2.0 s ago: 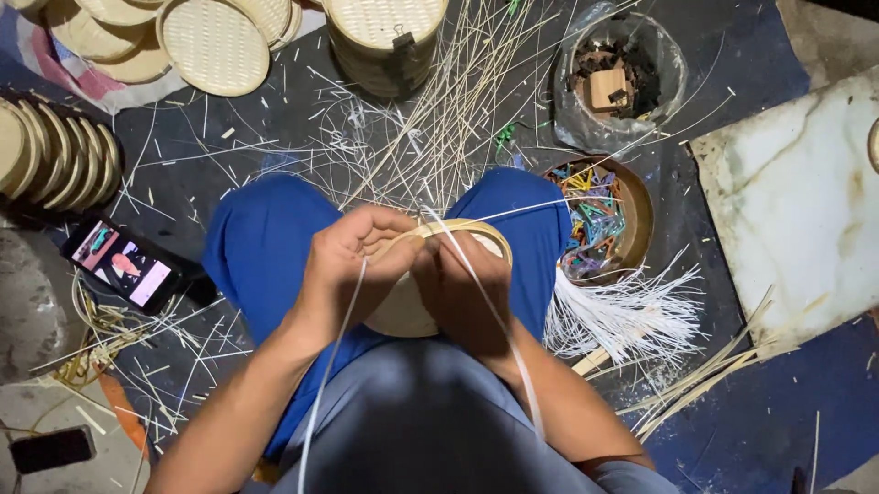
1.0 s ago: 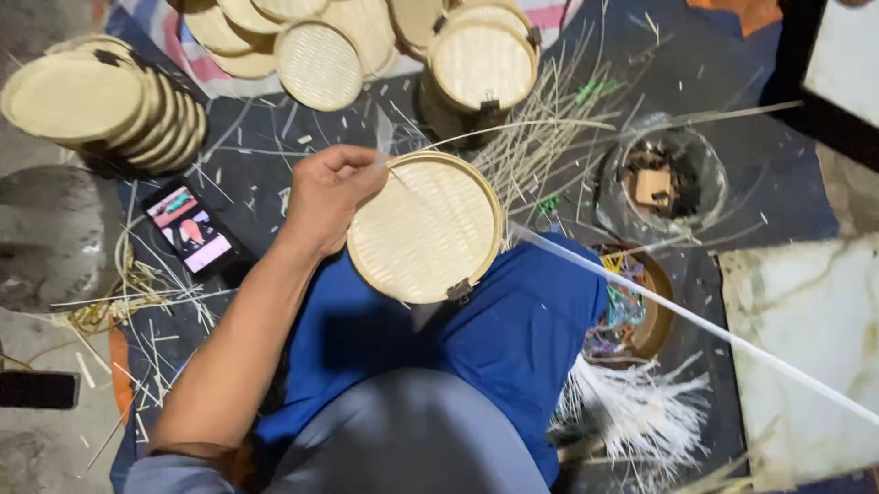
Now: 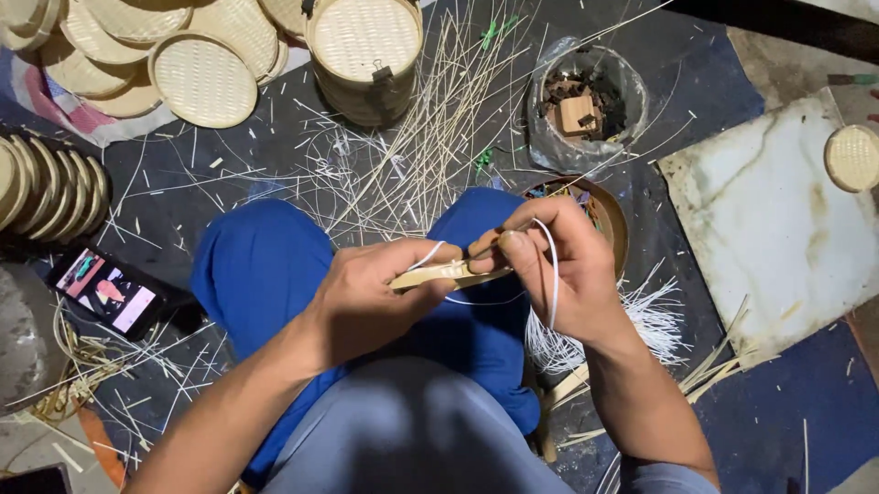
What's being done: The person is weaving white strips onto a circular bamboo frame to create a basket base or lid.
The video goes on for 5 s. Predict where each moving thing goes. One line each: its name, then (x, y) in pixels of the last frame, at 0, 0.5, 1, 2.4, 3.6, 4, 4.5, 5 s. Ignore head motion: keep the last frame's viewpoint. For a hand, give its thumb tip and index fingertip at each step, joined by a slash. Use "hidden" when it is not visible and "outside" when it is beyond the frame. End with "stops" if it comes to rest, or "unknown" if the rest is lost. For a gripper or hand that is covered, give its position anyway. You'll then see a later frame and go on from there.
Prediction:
round woven bamboo tray with binder clip: (446, 274) (441, 278) (424, 252) (410, 305) (362, 337) (365, 338) (374, 341) (391, 330)
long white binding strip: (552, 261) (514, 280) (486, 224) (540, 204) (375, 243) (393, 255) (438, 252) (443, 251)
small wooden-handled awl: (492, 242) (478, 254) hidden hidden hidden hidden hidden hidden
left hand: (449, 284)/(454, 253) (453, 286)/(460, 260) (405, 219)/(408, 202) (417, 250)/(410, 227) (347, 264)/(354, 249) (337, 269)/(343, 255) (362, 280)/(370, 269) (388, 267)/(388, 257)
right hand: (511, 240)/(510, 229) (481, 258)/(483, 248) (507, 284)/(506, 273) (492, 160)/(485, 147) (394, 298)/(365, 281) (415, 308)/(402, 296) (472, 299)/(453, 293) (408, 266)/(412, 261)

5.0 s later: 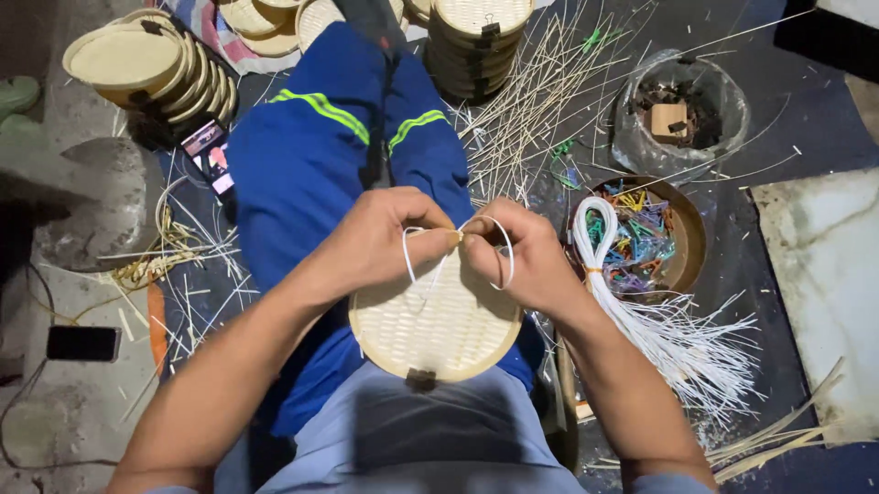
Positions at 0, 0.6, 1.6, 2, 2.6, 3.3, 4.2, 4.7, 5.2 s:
round woven bamboo tray with binder clip: (435, 305) (436, 292) (429, 270) (428, 281) (434, 284) (435, 286) (450, 272) (428, 195) (400, 196)
long white binding strip: (504, 240) (497, 216) (436, 172) (442, 181) (435, 276) (481, 142) (576, 147) (495, 218) (659, 244)
left hand: (448, 242)/(448, 234) (437, 226)/(443, 230) (433, 213)/(442, 205) (432, 220)/(440, 214) (436, 228)/(444, 221) (451, 241)/(442, 235) (473, 263)/(475, 262) (447, 247)/(446, 234) (405, 221)/(410, 212)
right hand: (466, 247)/(471, 243) (467, 237)/(465, 226) (453, 224)/(461, 204) (432, 260)/(435, 224) (449, 337)/(452, 346) (458, 233)/(458, 214) (504, 243)/(503, 249) (471, 239)/(464, 224) outside

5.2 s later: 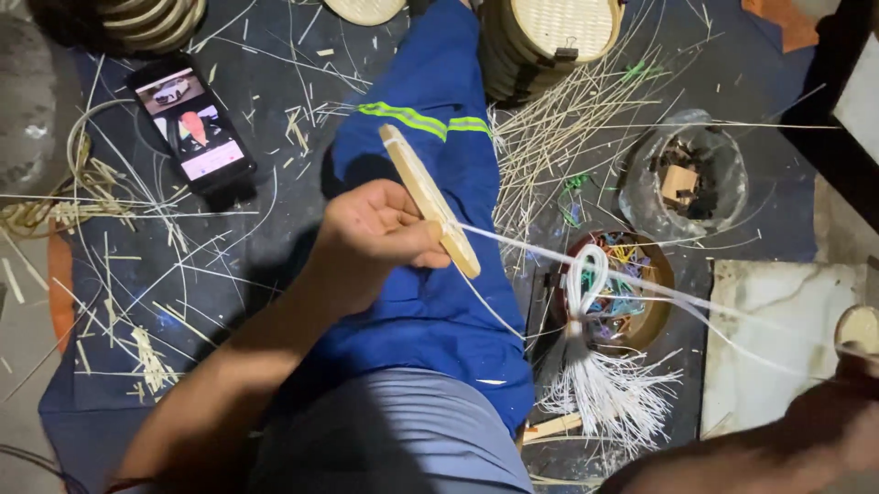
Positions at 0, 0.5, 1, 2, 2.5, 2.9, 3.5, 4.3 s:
round woven bamboo tray with binder clip: (430, 200) (442, 216) (455, 230) (463, 275) (456, 284) (460, 284) (453, 287) (447, 291)
long white binding strip: (618, 274) (480, 308) (471, 285) (513, 193) (478, 197) (477, 202) (476, 197) (479, 208)
left hand: (434, 232)/(434, 219) (450, 257)/(446, 246) (454, 256)/(451, 247) (445, 232)/(457, 211) (451, 227)/(459, 228) (452, 230)/(463, 231) (460, 229)/(463, 228) (462, 230)/(462, 232)
right hand: (872, 372)/(850, 357) (480, 278)/(486, 255) (478, 300)/(480, 298) (527, 246)/(522, 227) (523, 220)/(527, 192) (517, 224)/(516, 196) (507, 241)/(502, 234) (488, 239)/(488, 243)

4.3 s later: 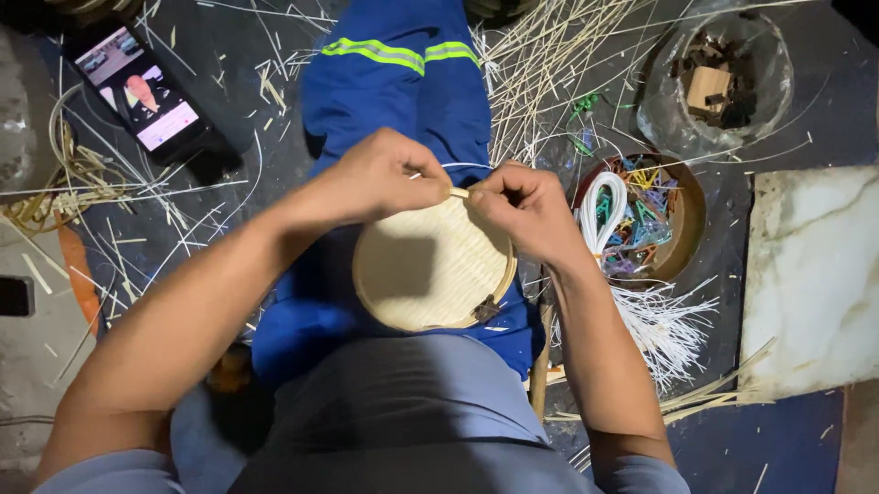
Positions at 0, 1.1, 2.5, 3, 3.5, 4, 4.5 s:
round woven bamboo tray with binder clip: (434, 261) (431, 264) (412, 253) (426, 253) (424, 255) stops
long white binding strip: (460, 166) (468, 178) (576, 313) (665, 265) (679, 265) (667, 270) (597, 280)
left hand: (442, 193)/(445, 195) (448, 202)/(442, 201) (410, 230)/(413, 211) (425, 233)/(428, 213) (431, 237)/(433, 217) (433, 241)/(436, 222) (436, 241)/(438, 223)
right hand: (475, 200)/(477, 204) (488, 189)/(483, 188) (567, 167)/(572, 160) (507, 152)/(497, 150) (496, 168)/(487, 159) (493, 168)/(486, 161) (463, 175)/(458, 173)

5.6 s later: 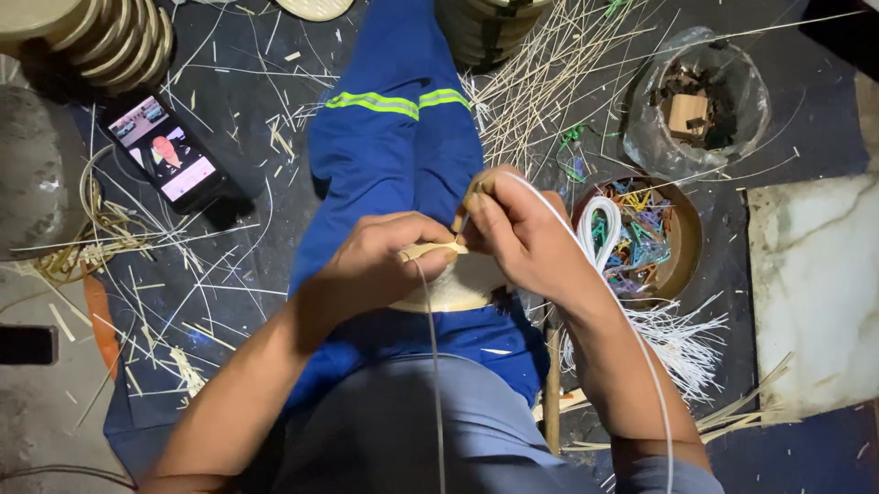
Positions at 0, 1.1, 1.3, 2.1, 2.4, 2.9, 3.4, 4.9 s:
round woven bamboo tray with binder clip: (439, 277) (438, 279) (433, 271) (435, 265) (428, 268) (399, 229) (408, 227) (459, 272)
long white binding strip: (604, 281) (473, 238) (572, 294) (541, 236) (481, 273) (436, 299) (537, 321) (579, 257)
small wooden-handled awl: (467, 209) (463, 205) (462, 204) hidden hidden hidden hidden (509, 236)
left hand: (450, 260)/(453, 243) (449, 263)/(448, 247) (445, 249)/(446, 231) (424, 246)/(430, 228) (411, 239)/(419, 220) (363, 180)/(368, 170) (378, 174)/(381, 163) (466, 279)/(470, 254)
right hand: (478, 200)/(471, 204) (459, 218)/(461, 218) (458, 222)/(456, 217) (419, 251)/(429, 249) (435, 284)/(445, 284) (558, 403)/(565, 398) unknown

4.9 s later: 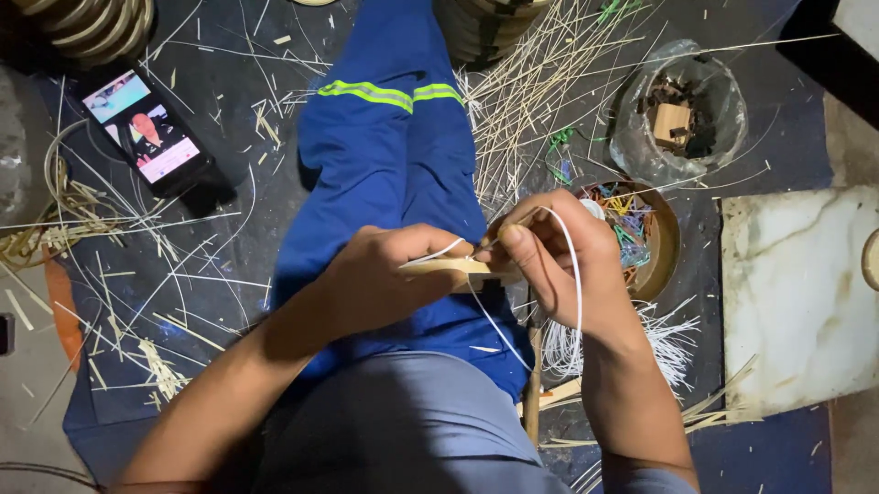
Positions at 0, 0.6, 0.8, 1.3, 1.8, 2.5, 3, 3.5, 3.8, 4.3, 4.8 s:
round woven bamboo tray with binder clip: (453, 272) (453, 272) (456, 274) (429, 254) (424, 254) (392, 226) (412, 250) (439, 260) (449, 267) (423, 237) (455, 213)
long white binding strip: (573, 261) (547, 290) (521, 290) (504, 245) (485, 226) (419, 211) (435, 229) (474, 244) (460, 239) (442, 247) (510, 201)
small wooden-handled awl: (505, 237) (490, 258) (487, 254) hidden hidden hidden hidden hidden hidden hidden hidden
left hand: (460, 279)/(463, 253) (457, 280)/(461, 254) (462, 284)/(465, 259) (425, 230)/(432, 217) (415, 222)/(420, 202) (357, 171)/(357, 159) (403, 205)/(403, 190) (447, 223)/(448, 210) (462, 249)/(466, 232) (414, 188)/(417, 178) (419, 193)/(422, 172)
right hand: (508, 228)/(506, 228) (499, 253)/(497, 249) (488, 263)/(488, 253) (535, 253)/(537, 226) (415, 246)/(427, 249) (504, 427)/(513, 406) (465, 267)/(472, 260) (482, 277)/(495, 269) (501, 246)/(509, 249) (490, 324)/(498, 315) (404, 233)/(416, 235)

